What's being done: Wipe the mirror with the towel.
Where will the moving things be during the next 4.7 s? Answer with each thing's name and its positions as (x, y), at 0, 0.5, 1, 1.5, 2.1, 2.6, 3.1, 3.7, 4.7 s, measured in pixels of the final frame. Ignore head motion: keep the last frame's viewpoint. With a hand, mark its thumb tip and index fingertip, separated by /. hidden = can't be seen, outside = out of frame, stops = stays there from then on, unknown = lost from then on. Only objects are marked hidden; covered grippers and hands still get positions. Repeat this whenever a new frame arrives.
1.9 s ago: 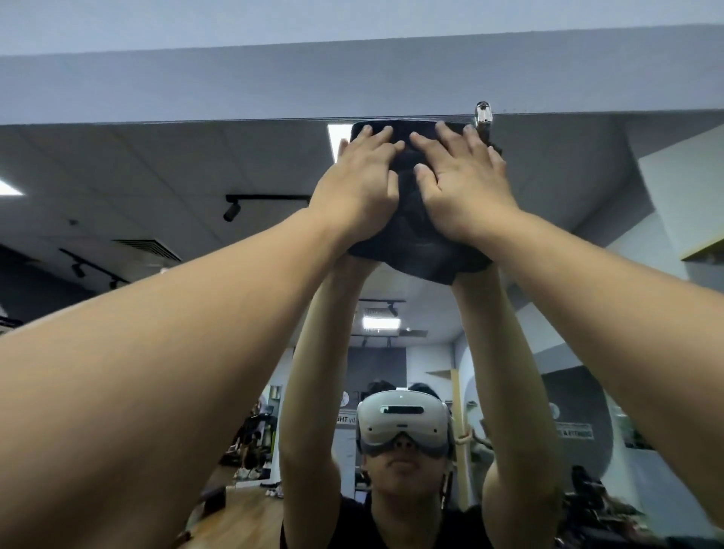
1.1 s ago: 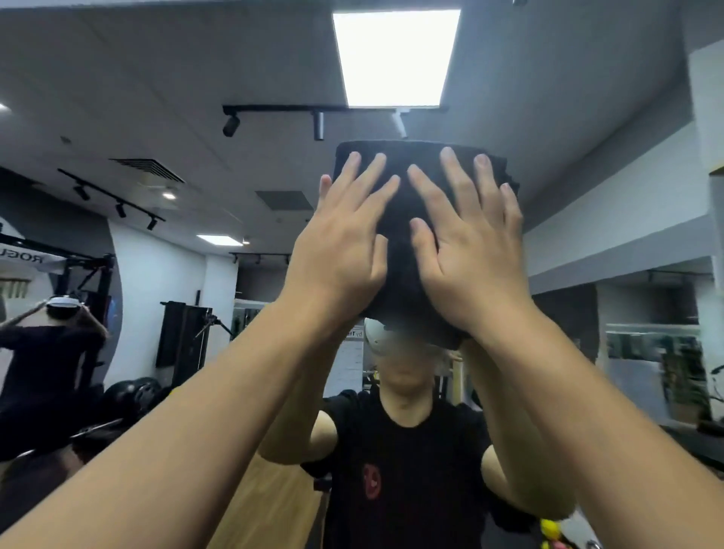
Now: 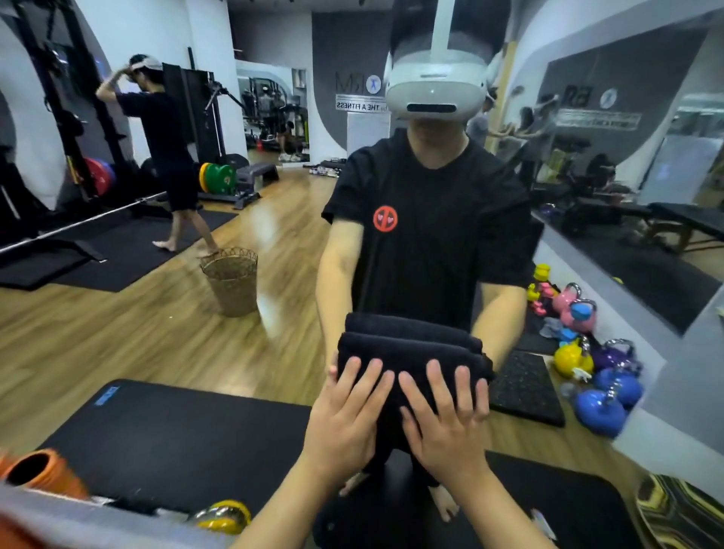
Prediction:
black folded towel: (407, 396) (393, 399) (305, 375) (279, 264) outside outside outside (192, 268) (158, 311)
left hand: (373, 400)/(385, 364) (354, 414)/(372, 371) (273, 381)/(285, 342) (248, 259)/(260, 205) outside unknown
right hand: (405, 400)/(406, 364) (389, 404)/(388, 372) (313, 374)/(301, 341) (304, 262)/(288, 209) outside unknown

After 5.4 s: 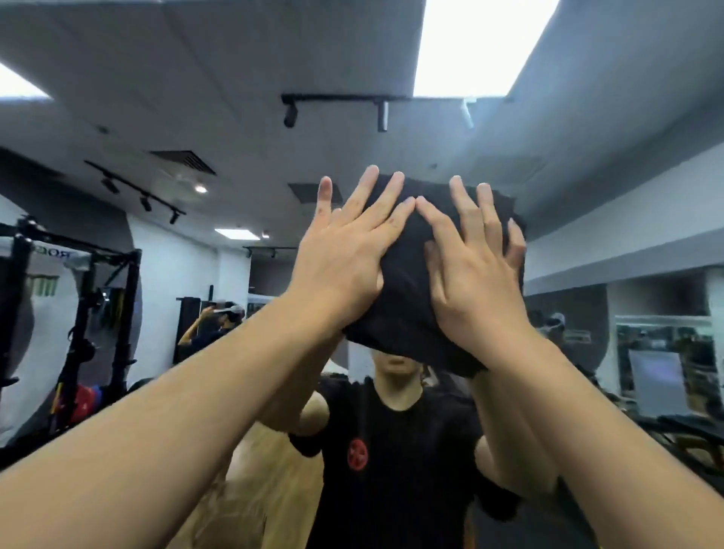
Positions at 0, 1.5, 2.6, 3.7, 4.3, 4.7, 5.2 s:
black folded towel: (419, 274) (352, 207) outside (138, 243) (154, 136) (68, 314) (33, 388)
left hand: (367, 246)/(402, 191) (296, 189)/(319, 138) outside (93, 215)/(112, 161) (94, 113)/(118, 59) (19, 330)/(41, 276) (12, 368)/outside
right hand: (435, 245)/(423, 200) (348, 173)/(347, 133) outside (137, 216)/(130, 176) (136, 92)/(138, 61) (73, 305)/(80, 261) (53, 371)/(69, 319)

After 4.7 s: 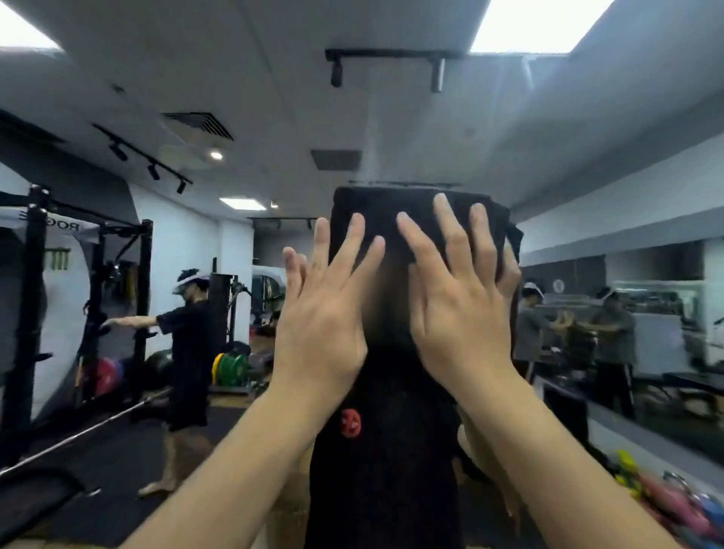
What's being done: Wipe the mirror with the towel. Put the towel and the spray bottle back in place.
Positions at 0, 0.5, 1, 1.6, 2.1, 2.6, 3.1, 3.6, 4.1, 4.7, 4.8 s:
black folded towel: (409, 277) (393, 359) (409, 381) (493, 515) hidden hidden hidden hidden hidden hidden hidden
left hand: (347, 297)/(375, 234) (367, 338)/(311, 269) (385, 371)/(336, 287) (473, 444)/(443, 407) outside unknown
right hand: (417, 267)/(411, 217) (401, 341)/(402, 283) (400, 359)/(440, 277) (490, 453)/(528, 429) unknown

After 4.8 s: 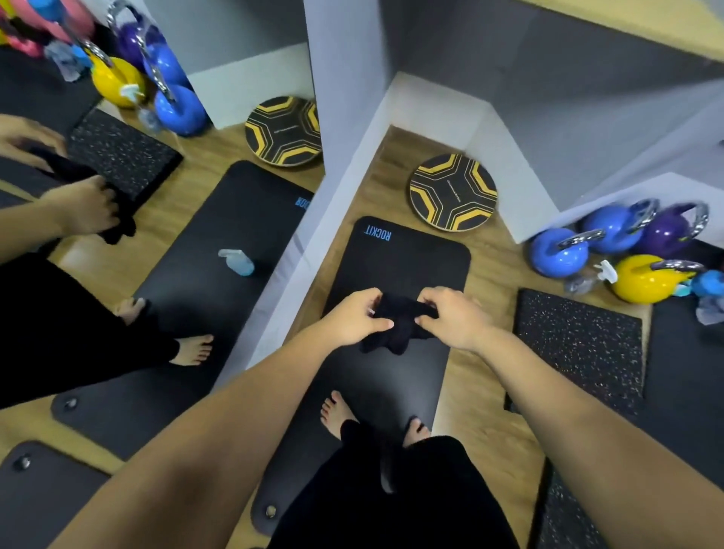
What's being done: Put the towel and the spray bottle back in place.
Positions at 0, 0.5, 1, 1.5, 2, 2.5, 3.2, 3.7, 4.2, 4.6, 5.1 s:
black folded towel: (398, 323) (405, 316) (417, 325) (431, 296) outside hidden hidden outside outside outside outside
clear spray bottle with blue liquid: (369, 318) (369, 318) (373, 312) (386, 283) (464, 17) outside outside outside outside outside outside
left hand: (391, 323)/(390, 313) (387, 319)/(385, 314) (385, 306)/(367, 315) (386, 277)/(382, 274) outside unknown
right hand: (419, 318)/(423, 317) (421, 316)/(424, 312) (426, 327)/(431, 327) (439, 295)/(438, 288) outside unknown

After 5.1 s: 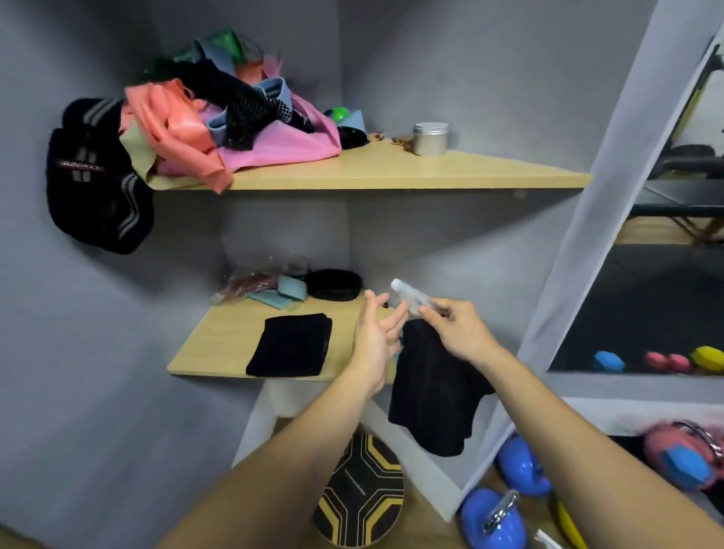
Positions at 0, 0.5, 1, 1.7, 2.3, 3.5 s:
black folded towel: (437, 387) (415, 370) (420, 368) (268, 326) (202, 336) (215, 335)
clear spray bottle with blue liquid: (403, 335) (395, 321) (394, 337) (395, 330) stops
left hand: (370, 290)/(393, 293) (372, 283)/(380, 288) (399, 313)/(386, 307) (262, 293)/(250, 296) (175, 301)/(163, 313) (203, 352)/(201, 336)
right hand: (420, 308)/(415, 315) (405, 302)/(401, 308) (409, 301)/(421, 288) (272, 303)/(282, 295) (230, 298)/(231, 300) (216, 365)/(216, 338)

